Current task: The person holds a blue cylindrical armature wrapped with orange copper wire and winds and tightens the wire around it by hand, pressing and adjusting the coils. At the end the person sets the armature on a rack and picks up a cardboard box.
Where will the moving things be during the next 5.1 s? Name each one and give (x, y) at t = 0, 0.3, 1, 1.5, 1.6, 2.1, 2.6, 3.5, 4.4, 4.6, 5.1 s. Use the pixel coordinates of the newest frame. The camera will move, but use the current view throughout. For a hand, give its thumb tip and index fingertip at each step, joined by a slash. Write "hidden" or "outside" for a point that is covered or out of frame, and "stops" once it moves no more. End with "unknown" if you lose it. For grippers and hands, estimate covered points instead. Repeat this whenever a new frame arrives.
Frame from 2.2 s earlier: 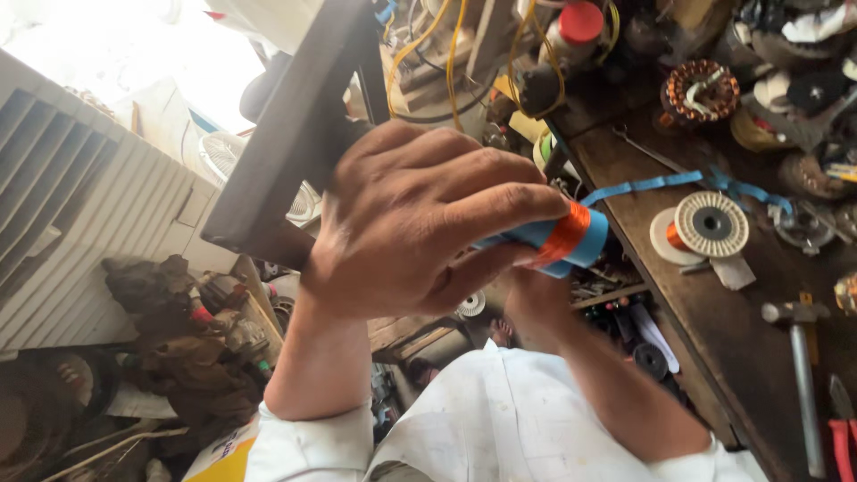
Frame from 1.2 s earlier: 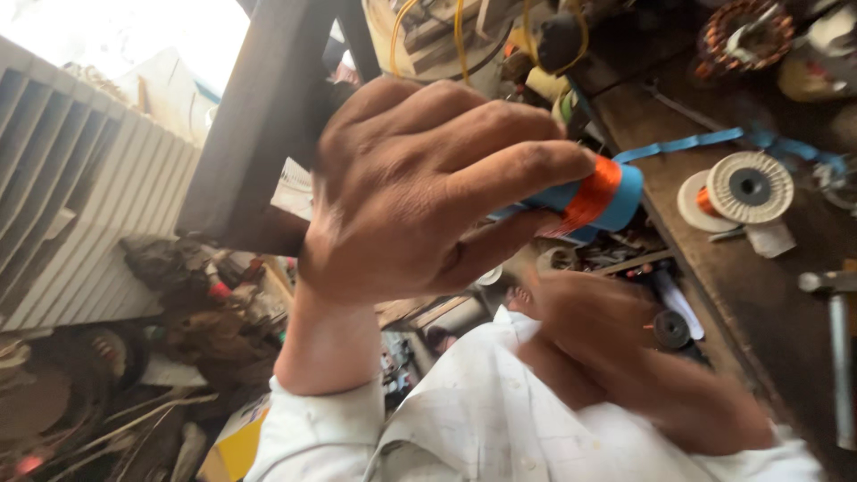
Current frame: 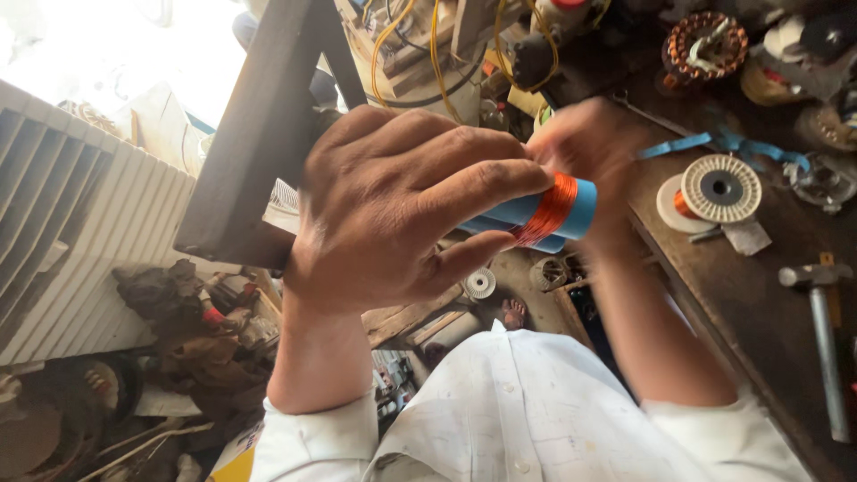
blue cylindrical armature wound with copper wire: (546, 209) (551, 213) (558, 216) (556, 197) (554, 194) (539, 215) (539, 230) (534, 235) (514, 224) (519, 245) (501, 230)
left hand: (514, 239)/(534, 173) (529, 228)/(550, 174) (518, 227)/(549, 179) (533, 221)/(541, 160) (525, 218)/(538, 163) (498, 224)/(533, 172) (511, 241)/(530, 191) (509, 257)/(522, 197) (497, 243)/(511, 178) (468, 238)/(514, 199) (479, 244)/(490, 183)
right hand: (548, 170)/(548, 170) (581, 270)/(587, 275) (517, 215)/(512, 214) (497, 225)/(500, 229) (465, 317)/(485, 320) (484, 311)/(496, 324) (537, 411)/(536, 388) (496, 350)/(498, 340) (487, 301)/(490, 299) (581, 186)/(588, 192) (554, 159)/(558, 163)

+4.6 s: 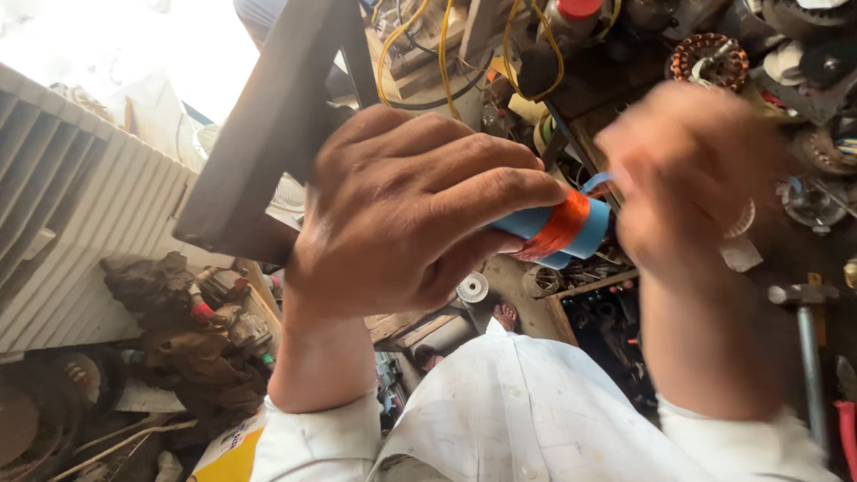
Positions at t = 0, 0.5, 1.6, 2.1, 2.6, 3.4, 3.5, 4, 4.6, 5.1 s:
blue cylindrical armature wound with copper wire: (557, 225) (539, 212) (545, 206) (531, 182) (538, 188) (523, 216) (523, 221) (536, 208) (578, 223) (587, 218)
left hand: (504, 220)/(557, 181) (515, 226)/(533, 167) (532, 256)/(532, 172) (514, 208)/(512, 147) (518, 201)/(526, 144) (488, 231)/(522, 166) (463, 225)/(508, 172) (500, 226)/(518, 171) (543, 236)/(574, 169) (531, 233)/(574, 151)
right hand: (600, 178)/(604, 185) (572, 154)/(575, 158) (472, 268)/(468, 270) (498, 291)/(497, 300) (524, 358)/(552, 344) (460, 237)/(453, 233) (494, 336)/(502, 343) (533, 272)/(532, 263) (602, 110)/(606, 99) (520, 168)/(543, 140)

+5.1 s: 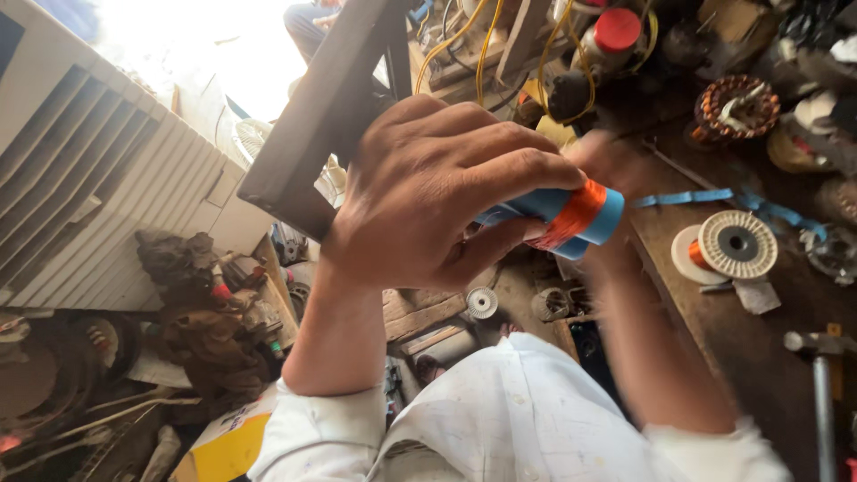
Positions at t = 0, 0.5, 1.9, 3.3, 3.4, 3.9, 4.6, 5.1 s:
blue cylindrical armature wound with copper wire: (572, 216) (577, 208) (576, 218) (567, 226) (566, 233) (558, 243) (556, 242) (543, 245)
left hand: (531, 225)/(565, 166) (556, 220)/(580, 163) (549, 223)/(568, 174) (540, 237)/(568, 182) (537, 242)/(565, 189) (533, 243)/(562, 205) (530, 251)/(547, 207) (518, 252)/(534, 212)
right hand: (531, 183)/(553, 162) (503, 235)/(513, 223) (532, 279)/(534, 290) (599, 228)/(597, 242) (586, 176)/(588, 169) (544, 195)/(543, 200) (572, 285)/(570, 292) (584, 248)/(586, 245)

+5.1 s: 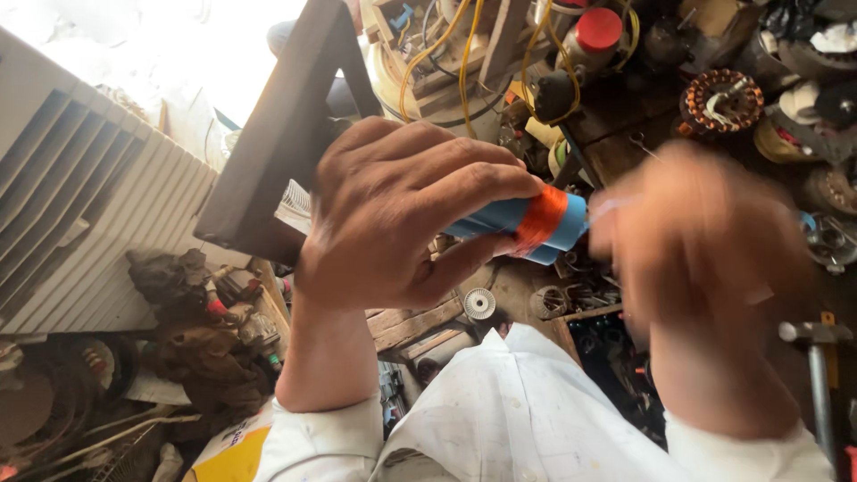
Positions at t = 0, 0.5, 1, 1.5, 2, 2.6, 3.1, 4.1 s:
blue cylindrical armature wound with copper wire: (538, 222) (535, 224) (529, 230) (534, 230) (534, 230) (532, 229) (525, 223) (502, 242)
left hand: (508, 234)/(524, 178) (510, 238)/(526, 181) (514, 246)/(529, 182) (510, 248)/(522, 185) (509, 243)/(526, 184) (507, 251)/(524, 183) (500, 235)/(516, 175) (478, 258)/(490, 200)
right hand: (591, 225)/(593, 222) (573, 189)/(573, 190) (535, 203)/(543, 186) (508, 226)/(520, 213) (499, 246)/(499, 231) (545, 301)/(557, 314) (605, 244)/(560, 249) (570, 233)/(564, 244)

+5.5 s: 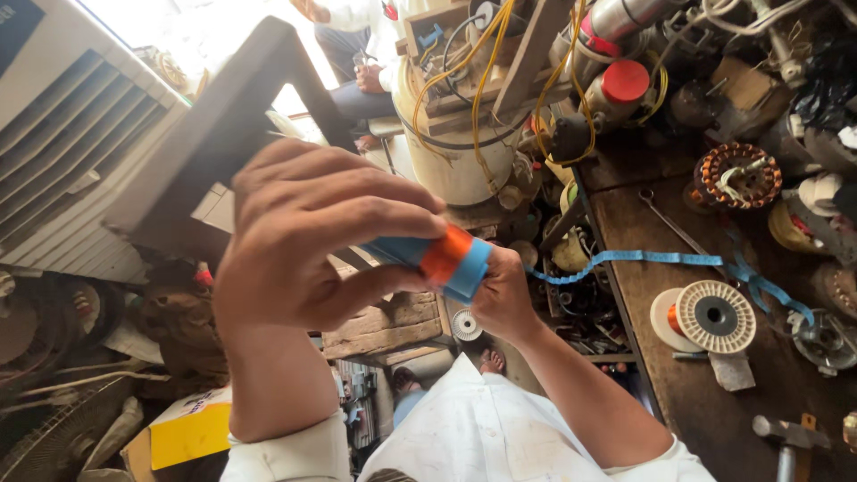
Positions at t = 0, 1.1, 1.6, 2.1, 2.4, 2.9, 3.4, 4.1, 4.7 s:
blue cylindrical armature wound with copper wire: (442, 256) (442, 264) (451, 246) (463, 256) (462, 255) (443, 180) (452, 160) (432, 133) (432, 144)
left hand: (437, 278)/(429, 229) (398, 303)/(420, 251) (436, 273)/(450, 199) (452, 280)/(480, 230) (458, 283)/(491, 230) (441, 185)/(482, 138) (439, 162)/(480, 108) (425, 137)/(450, 76) (425, 155)/(451, 101)
right hand: (444, 275)/(439, 255) (413, 327)/(413, 333) (422, 320)/(421, 333) (435, 315)/(429, 326) (428, 310)/(425, 320) (428, 291)/(425, 299) (462, 240)/(503, 217) (433, 181)/(464, 177) (445, 195)/(468, 191)

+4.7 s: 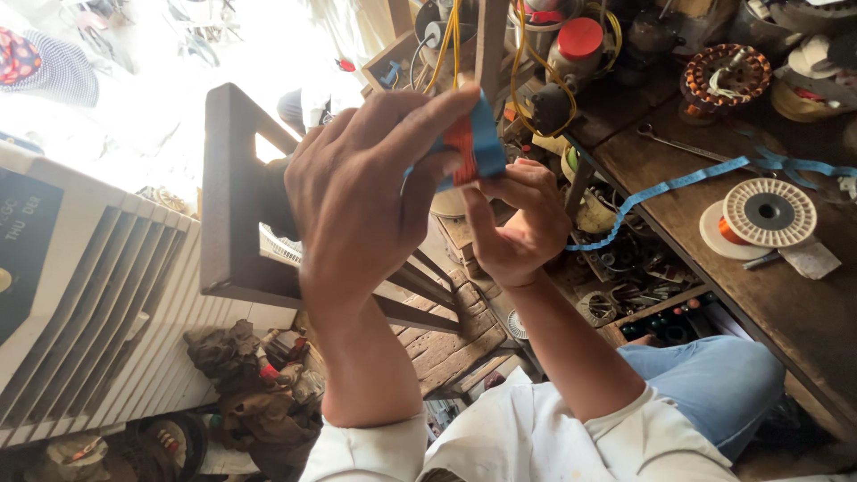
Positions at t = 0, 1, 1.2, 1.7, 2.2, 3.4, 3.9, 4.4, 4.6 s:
blue cylindrical armature wound with copper wire: (458, 142) (466, 267) (501, 263) (496, 234) (517, 226) (534, 243) (534, 256) (554, 239) (567, 242)
left hand: (454, 155)/(463, 98) (463, 282)/(492, 219) (481, 273)/(503, 165) (474, 257)/(464, 176) (491, 247)/(497, 168) (506, 264)/(520, 187) (507, 282)/(530, 198) (516, 272)/(539, 185) (535, 272)/(557, 185)
right hand: (473, 191)/(493, 179) (520, 242)/(512, 223) (533, 250)/(526, 240) (505, 336)/(508, 342) (577, 403)/(586, 380) (543, 207)/(557, 181) (567, 210)/(554, 215) (522, 257)/(535, 227) (605, 298)/(606, 281)

